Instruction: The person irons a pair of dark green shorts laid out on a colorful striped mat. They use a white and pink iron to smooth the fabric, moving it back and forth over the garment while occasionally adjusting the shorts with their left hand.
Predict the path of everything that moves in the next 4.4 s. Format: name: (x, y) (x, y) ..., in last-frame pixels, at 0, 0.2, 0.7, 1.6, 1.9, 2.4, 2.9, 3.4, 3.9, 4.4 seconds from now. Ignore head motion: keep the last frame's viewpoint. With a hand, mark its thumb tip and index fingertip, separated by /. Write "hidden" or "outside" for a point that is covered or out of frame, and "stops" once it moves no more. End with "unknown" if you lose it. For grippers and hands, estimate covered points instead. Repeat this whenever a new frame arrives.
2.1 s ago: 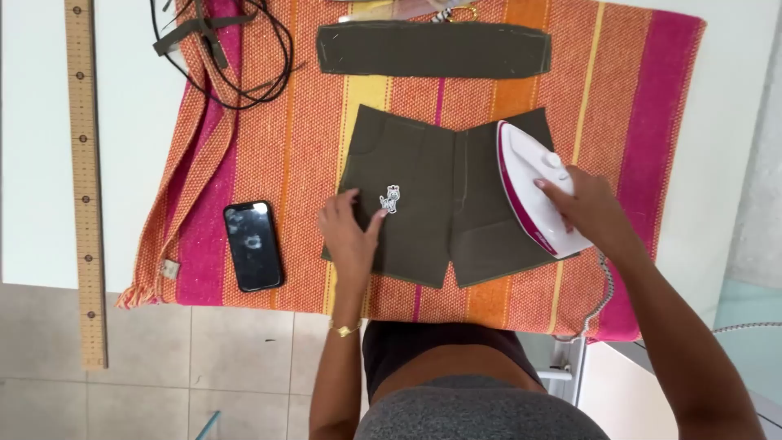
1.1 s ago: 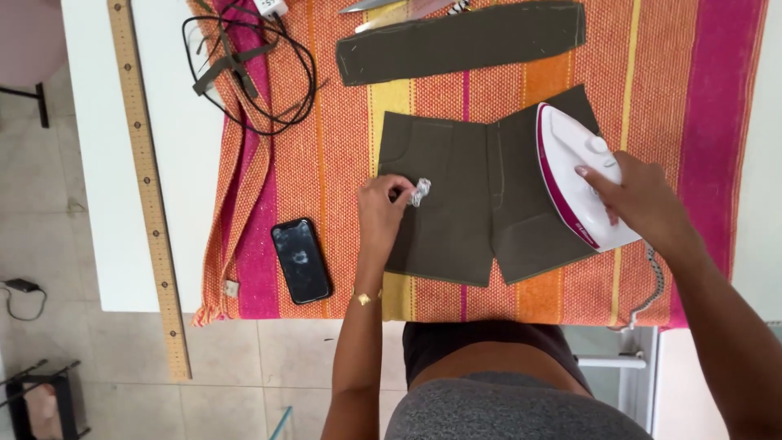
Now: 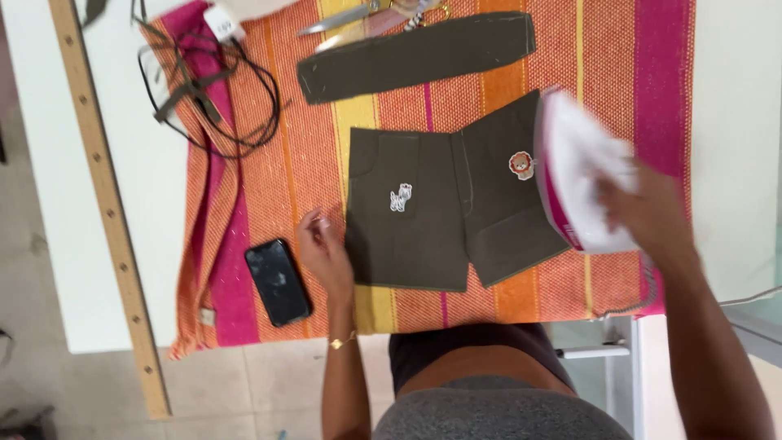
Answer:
white and pink iron: (584, 174) (668, 183) (650, 218) (637, 220) (638, 223) (632, 221) (622, 219) (624, 222) (580, 194) (541, 170)
white zebra patch: (401, 197) (401, 197) (401, 197) (404, 198) (384, 200) (389, 199) stops
left hand: (320, 222)/(317, 210) (325, 243)/(320, 233) (325, 243)/(321, 232) (397, 198)/(391, 201) (375, 200)/(369, 203) (379, 199)/(373, 202) (378, 197)/(370, 203) (378, 197)/(372, 202) (327, 204)/(333, 208) (329, 244)/(336, 248)
right hand: (598, 184)/(598, 187) (689, 189)/(697, 177) (665, 215)/(684, 256) (652, 215)/(665, 251) (650, 220)/(671, 262) (643, 218)/(663, 257) (630, 214)/(652, 250) (633, 219)/(645, 245) (581, 189)/(593, 201) (537, 169)/(558, 176)

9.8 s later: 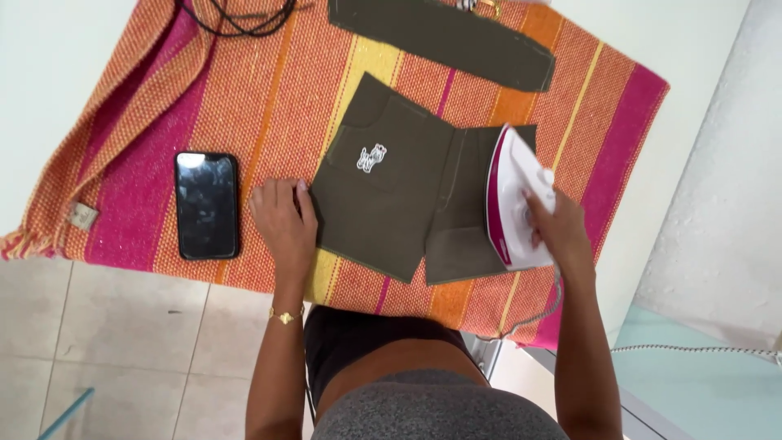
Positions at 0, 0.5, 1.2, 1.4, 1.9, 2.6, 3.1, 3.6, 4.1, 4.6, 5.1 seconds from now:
white and pink iron: (520, 198) (521, 191) (527, 191) (529, 196) (533, 199) (535, 199) (540, 239) (615, 214) (645, 229) (645, 229) (611, 219)
dark green shorts: (437, 191) (437, 191) (437, 191) (437, 191) (437, 191) (437, 191) (437, 191) (438, 192) (425, 190) (465, 173) (461, 179)
left hand: (301, 182)/(298, 190) (301, 184)/(299, 190) (300, 182)/(299, 189) (302, 183)/(299, 189) (300, 182)/(298, 188) (301, 181)/(299, 189) (300, 181)/(298, 188) (331, 169)/(314, 158) (351, 147)/(336, 142) (379, 186)/(375, 182) (360, 194)/(349, 169)
right hand: (526, 193)/(534, 210) (527, 184)/(535, 200) (529, 185)/(535, 198) (525, 189)/(533, 206) (523, 195)/(531, 206) (525, 189)/(530, 204) (532, 237)/(538, 249) (602, 205)/(628, 206) (510, 187)/(538, 178) (565, 129)/(581, 120) (612, 211)/(636, 243)

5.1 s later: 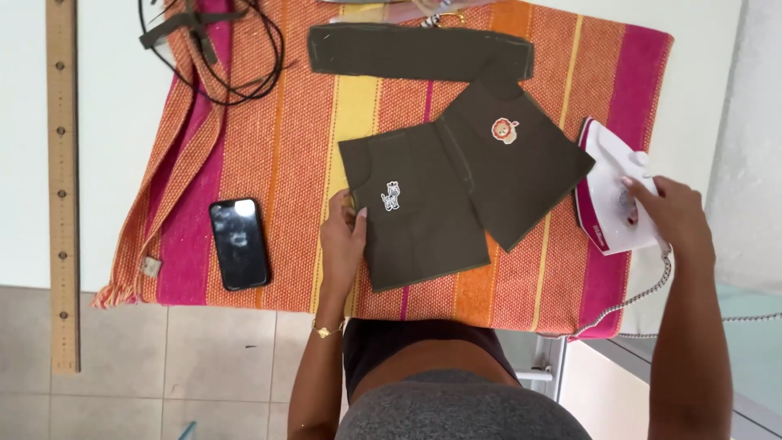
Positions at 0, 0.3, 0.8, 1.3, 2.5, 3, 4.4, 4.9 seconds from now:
white and pink iron: (616, 188) (636, 204) (392, 203) (376, 201) (374, 191) (378, 200) (383, 196) (390, 216)
left hand: (363, 212)/(350, 192) (373, 210)/(384, 196) (337, 218)/(338, 200) (333, 227)/(333, 206) (330, 229)/(333, 208) (316, 238)/(320, 221) (129, 218)/(120, 207) (124, 217)/(113, 200)
right hand: (627, 180)/(661, 209) (654, 195)/(652, 232) (399, 208)/(413, 212) (389, 203)/(408, 219) (389, 189)/(404, 209) (394, 201)/(411, 217) (389, 192)/(407, 210) (392, 204)/(410, 221)

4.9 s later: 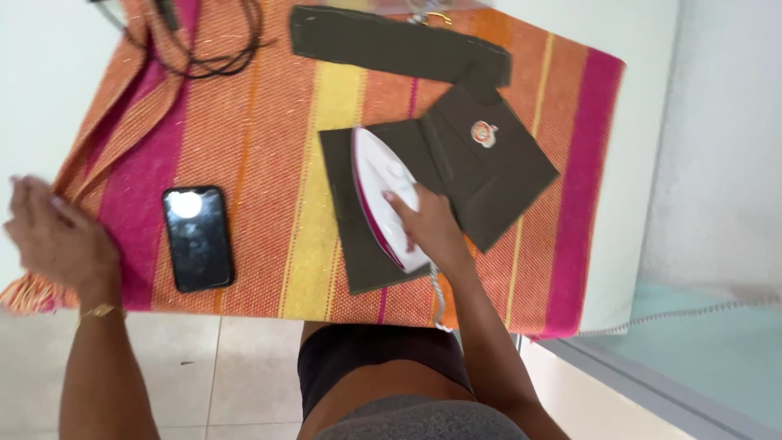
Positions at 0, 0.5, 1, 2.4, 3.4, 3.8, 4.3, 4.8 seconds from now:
white and pink iron: (391, 199) (390, 193) (392, 192) (397, 195) (389, 183) (381, 184) (383, 203) (390, 207)
right hand: (384, 191)/(399, 211) (386, 180)/(397, 199) (386, 183)/(404, 207) (394, 187)/(411, 211) (386, 175)/(399, 195) (379, 178)/(394, 195) (381, 196)/(393, 194) (386, 201)/(400, 215)

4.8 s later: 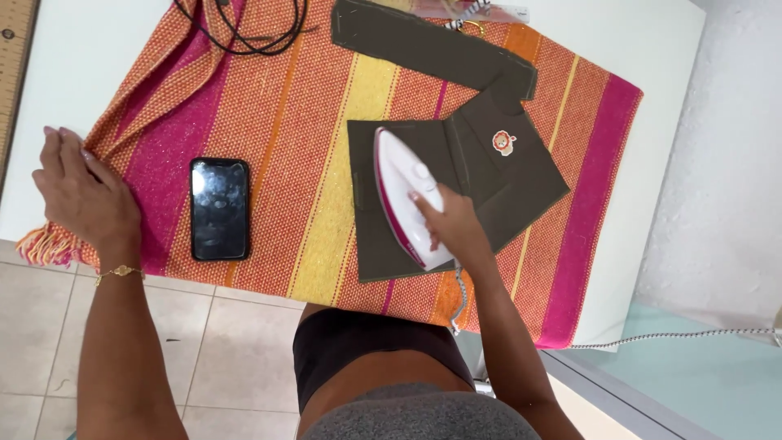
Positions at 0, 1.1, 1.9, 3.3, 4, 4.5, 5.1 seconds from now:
white and pink iron: (412, 198) (391, 176) (392, 169) (408, 183) (399, 167) stops
right hand: (410, 191)/(420, 207) (391, 173)/(398, 189) (394, 169)/(407, 197) (412, 179)/(425, 209) (401, 164)/(417, 191) stops

